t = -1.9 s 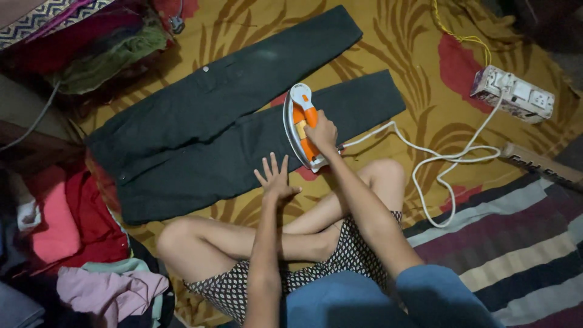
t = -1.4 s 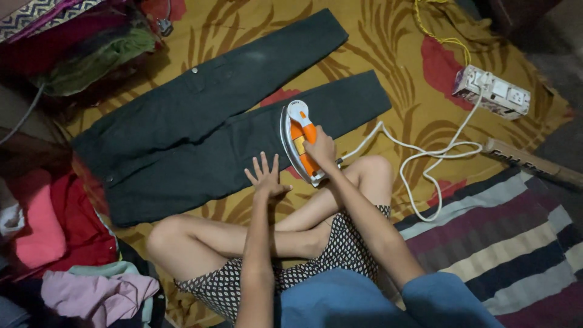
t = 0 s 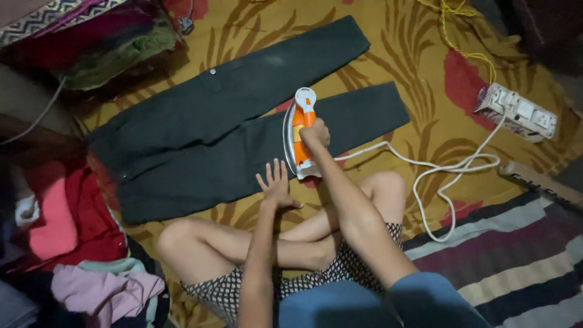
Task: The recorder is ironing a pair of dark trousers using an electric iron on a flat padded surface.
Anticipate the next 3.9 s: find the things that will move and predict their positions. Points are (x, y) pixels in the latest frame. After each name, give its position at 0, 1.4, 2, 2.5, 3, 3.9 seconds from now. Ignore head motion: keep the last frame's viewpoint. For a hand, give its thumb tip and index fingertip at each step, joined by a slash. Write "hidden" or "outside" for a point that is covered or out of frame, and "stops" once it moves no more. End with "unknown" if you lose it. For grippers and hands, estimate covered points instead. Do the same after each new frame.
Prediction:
orange and white electric iron: (302, 135) (300, 159) (294, 149) (294, 151) (304, 167) (295, 145)
left hand: (301, 207)/(280, 158) (289, 193)/(279, 171) (289, 196)/(280, 173) (288, 195)/(279, 171) (288, 195)/(279, 170) (292, 200)/(282, 173)
right hand: (304, 126)/(314, 121) (305, 155)/(309, 146) (298, 143)/(306, 133) (298, 147)/(305, 136) (309, 164)/(318, 153) (298, 139)/(305, 130)

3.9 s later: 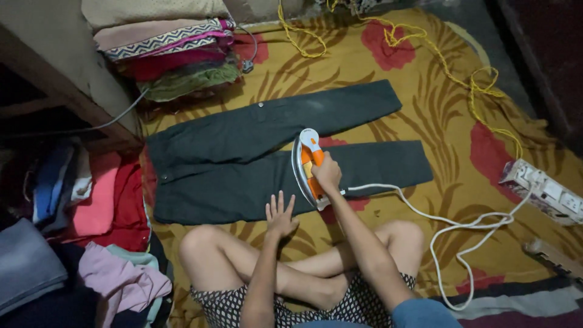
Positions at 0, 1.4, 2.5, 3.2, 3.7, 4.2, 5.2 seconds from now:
orange and white electric iron: (311, 169) (311, 172) (306, 168) (305, 165) (315, 176) (310, 150) (315, 158)
dark trousers: (269, 159) (269, 159) (267, 152) (265, 154) (271, 153) (271, 142) (271, 142)
left hand: (297, 222)/(293, 195) (269, 135)/(246, 111) (283, 128)/(272, 112) (284, 134)/(273, 118) (288, 133)/(276, 117) (286, 129)/(276, 116) (287, 126)/(277, 112)
right hand: (315, 164)/(322, 158) (316, 169)/(321, 162) (310, 167)/(318, 159) (309, 166)/(318, 155) (320, 178)/(327, 168) (314, 149)/(322, 144) (324, 161)/(329, 152)

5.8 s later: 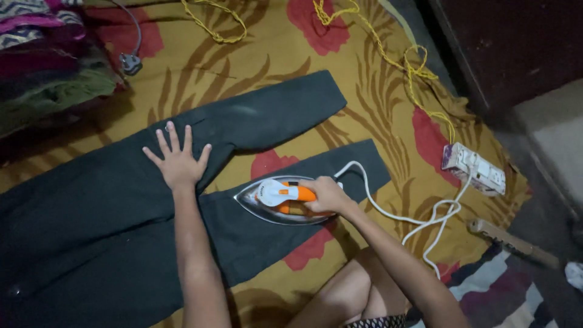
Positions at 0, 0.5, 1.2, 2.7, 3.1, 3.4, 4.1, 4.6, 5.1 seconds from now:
orange and white electric iron: (284, 200) (302, 192) (289, 197) (283, 199) (283, 199) (281, 203) (277, 207) (271, 207) (271, 208)
dark trousers: (205, 198) (205, 198) (205, 198) (205, 198) (205, 198) (202, 212) (203, 198) (238, 189) (238, 189)
left hand: (207, 146)/(186, 125) (208, 146)/(187, 125) (212, 144)/(189, 124) (215, 152)/(201, 129) (209, 152)/(178, 127) (253, 166)/(246, 150) (259, 157)/(255, 138) (212, 144)/(188, 119) (215, 139)/(191, 115)
right hand: (305, 203)/(301, 192) (324, 195)/(322, 185) (317, 204)/(314, 193) (307, 205)/(306, 193) (306, 203)/(304, 193) (305, 206)/(303, 194) (295, 217)/(292, 202) (286, 215)/(286, 202) (286, 220)/(283, 206)

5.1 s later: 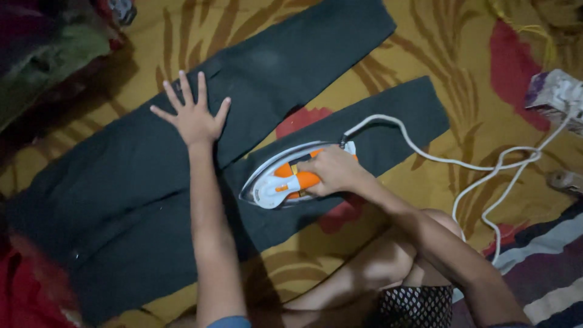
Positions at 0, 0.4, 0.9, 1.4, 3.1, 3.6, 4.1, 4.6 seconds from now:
orange and white electric iron: (290, 175) (285, 175) (317, 168) (360, 133) (299, 161) (322, 144) (337, 133) (282, 172)
left hand: (227, 99)/(199, 74) (231, 99)/(203, 74) (231, 92)/(199, 68) (230, 92)/(196, 68) (224, 95)/(203, 86) (236, 88)/(203, 63) (223, 100)/(197, 75) (216, 130)/(186, 99)
right hand: (307, 188)/(303, 172) (302, 186)/(304, 172) (338, 181)/(335, 165) (392, 136)/(391, 123) (323, 169)/(320, 148) (351, 148)/(353, 134) (360, 136)/(363, 120) (299, 173)/(297, 160)

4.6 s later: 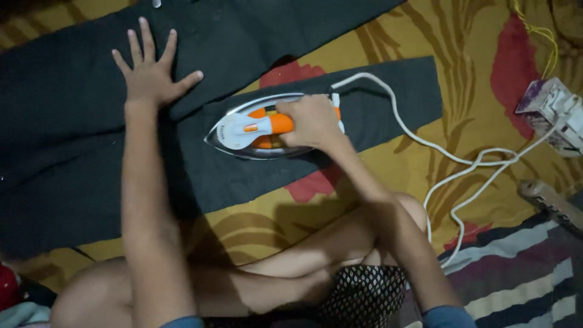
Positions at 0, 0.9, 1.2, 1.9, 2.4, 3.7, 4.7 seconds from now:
orange and white electric iron: (264, 127) (248, 141) (219, 157) (166, 160) (179, 164) (150, 180) (142, 195)
left hand: (200, 70)/(171, 29) (181, 117)/(158, 90) (179, 118)/(158, 97) (148, 102)/(147, 94) (121, 144)/(106, 120) (92, 160)/(64, 129) (91, 161)/(64, 133)
right hand: (282, 131)/(282, 116) (268, 138)/(266, 122) (236, 153)/(233, 134) (182, 156)/(180, 140) (197, 164)/(192, 149) (168, 176)/(157, 161) (159, 192)/(149, 174)

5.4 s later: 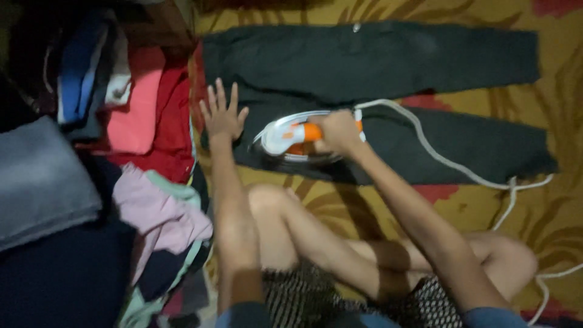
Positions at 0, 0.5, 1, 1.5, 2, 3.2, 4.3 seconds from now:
orange and white electric iron: (303, 137) (290, 140) (292, 140) (291, 144) (289, 136) (276, 133) (273, 132)
left hand: (247, 109)/(234, 83) (245, 107)/(233, 84) (207, 83)/(219, 75) (208, 87)/(208, 79) (216, 136)/(208, 119) (232, 151)/(207, 137) (228, 152)/(206, 134)
right hand: (318, 140)/(312, 123) (305, 140)/(306, 128) (305, 136)/(303, 122) (307, 144)/(305, 129) (305, 132)/(309, 120) (297, 129)/(294, 112) (293, 128)/(289, 113)

